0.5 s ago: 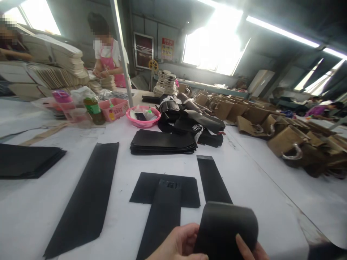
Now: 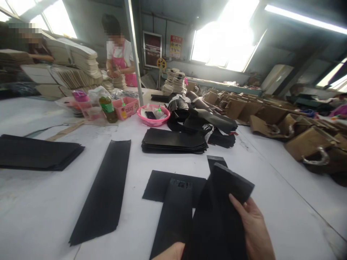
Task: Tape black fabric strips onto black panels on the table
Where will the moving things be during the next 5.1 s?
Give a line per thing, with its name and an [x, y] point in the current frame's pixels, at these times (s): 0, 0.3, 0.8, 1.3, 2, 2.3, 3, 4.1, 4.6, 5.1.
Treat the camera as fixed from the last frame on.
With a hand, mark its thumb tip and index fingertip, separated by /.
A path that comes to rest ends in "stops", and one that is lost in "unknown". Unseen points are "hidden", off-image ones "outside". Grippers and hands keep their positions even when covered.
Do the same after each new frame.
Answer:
long black fabric strip with taped end: [217, 224] [188, 220] [179, 214] [178, 213] [177, 210] [177, 209] [176, 210] [177, 212] stops
right hand: [232, 196]/[235, 185] [203, 195]/[201, 186] [192, 193]/[188, 189] [193, 195]/[193, 206] stops

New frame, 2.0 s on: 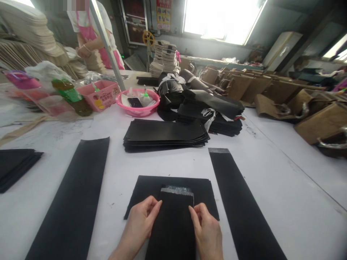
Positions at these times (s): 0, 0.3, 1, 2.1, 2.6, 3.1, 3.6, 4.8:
long black fabric strip with taped end: [172, 233] [172, 232] [172, 232] [172, 235] [173, 236] [172, 237] [172, 241] [171, 241]

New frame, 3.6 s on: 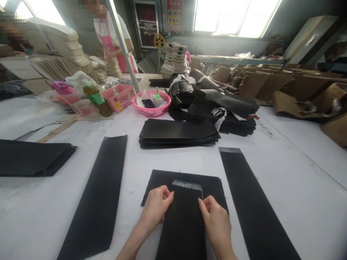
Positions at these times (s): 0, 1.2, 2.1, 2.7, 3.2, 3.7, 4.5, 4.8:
long black fabric strip with taped end: [183, 230] [182, 230] [182, 235] [184, 237] [183, 236] [185, 237] [182, 237] [182, 237]
left hand: [174, 191]/[169, 201] [173, 191]/[169, 202] [172, 191]/[169, 201] [177, 196]/[183, 191] [180, 198]/[190, 191] [184, 200]/[191, 191] [182, 195]/[186, 193] [178, 187]/[185, 180]
right hand: [201, 199]/[203, 211] [202, 199]/[203, 209] [202, 199]/[204, 209] [202, 199]/[205, 206] [203, 199]/[205, 208] [202, 199]/[204, 208] [194, 186]/[194, 184] [194, 186]/[194, 186]

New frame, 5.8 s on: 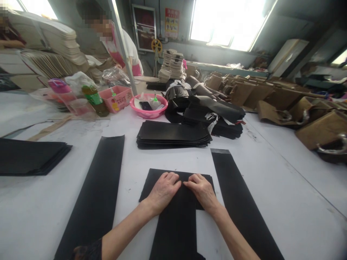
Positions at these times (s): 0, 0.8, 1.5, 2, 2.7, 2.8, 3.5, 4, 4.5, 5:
left hand: [178, 186]/[181, 184] [176, 187]/[182, 181] [178, 188]/[185, 182] [178, 189]/[186, 183] [180, 190]/[189, 184] [179, 190]/[189, 184] [180, 190]/[190, 184] [180, 189]/[191, 183] [177, 190]/[184, 185] [172, 185]/[176, 183]
right hand: [187, 185]/[185, 186] [190, 186]/[184, 183] [191, 189]/[186, 185] [196, 188]/[191, 185] [196, 189]/[191, 185] [196, 188]/[192, 184] [199, 189]/[192, 185] [196, 187]/[195, 188] [195, 188]/[190, 185] [190, 187]/[186, 184]

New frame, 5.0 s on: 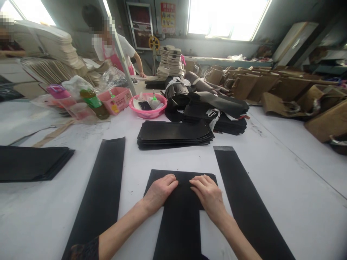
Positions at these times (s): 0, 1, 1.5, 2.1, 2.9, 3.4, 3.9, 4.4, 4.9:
long black fabric strip with taped end: [181, 227] [179, 223] [180, 222] [181, 222] [183, 233] [186, 250] outside outside outside
left hand: [174, 186]/[179, 184] [169, 185]/[173, 183] [169, 185]/[174, 181] [168, 185]/[175, 181] [176, 189]/[179, 180] [185, 200]/[183, 204] [186, 220]/[181, 225] [182, 227]/[182, 224] [192, 232]/[187, 239]
right hand: [193, 187]/[189, 184] [186, 188]/[178, 182] [186, 190]/[178, 182] [192, 190]/[184, 184] [196, 191]/[196, 190] [200, 209]/[198, 200] [210, 221]/[198, 213] [216, 229]/[200, 217] [205, 233]/[190, 220]

